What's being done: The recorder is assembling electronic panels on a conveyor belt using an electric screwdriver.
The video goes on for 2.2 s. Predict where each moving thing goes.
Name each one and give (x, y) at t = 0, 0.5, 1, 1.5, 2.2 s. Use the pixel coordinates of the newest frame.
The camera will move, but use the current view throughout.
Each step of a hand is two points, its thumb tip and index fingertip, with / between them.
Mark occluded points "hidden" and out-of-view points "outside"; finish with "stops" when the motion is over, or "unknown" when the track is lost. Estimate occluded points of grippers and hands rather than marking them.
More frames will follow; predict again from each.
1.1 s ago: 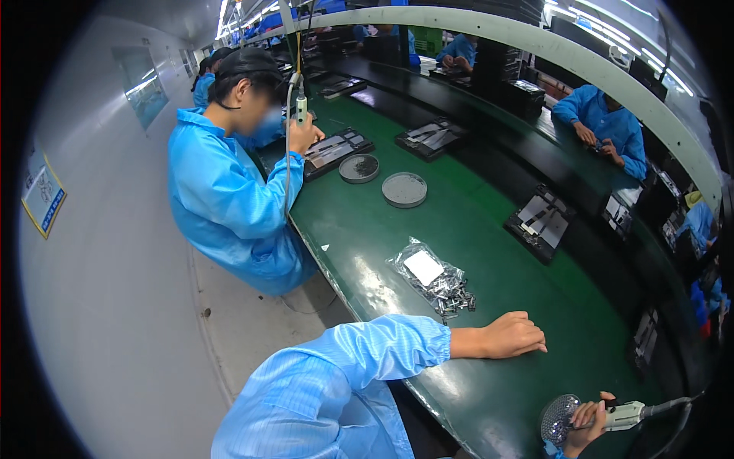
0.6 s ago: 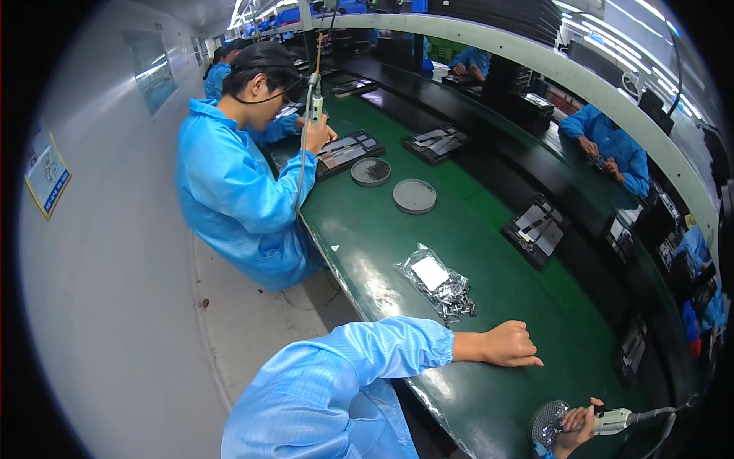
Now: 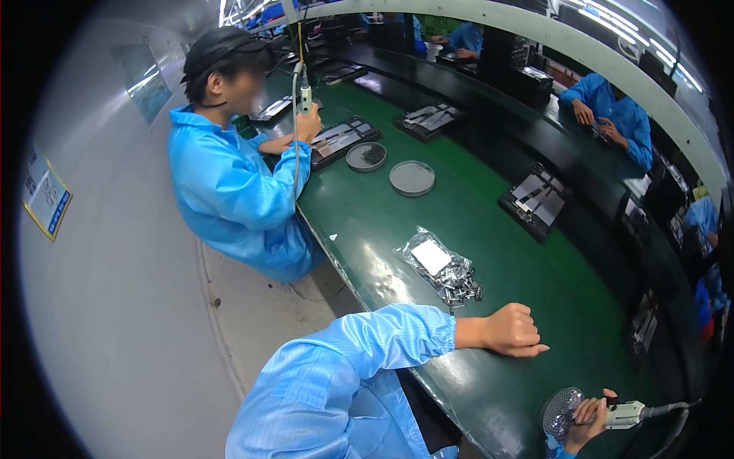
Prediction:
pale green electric screwdriver: (623, 415) (622, 421) (622, 423) (621, 425) (610, 424)
left hand: (543, 348)/(520, 341) (542, 350)/(520, 342) (538, 336)/(518, 334) (541, 347)/(532, 345) (626, 309)/(621, 280)

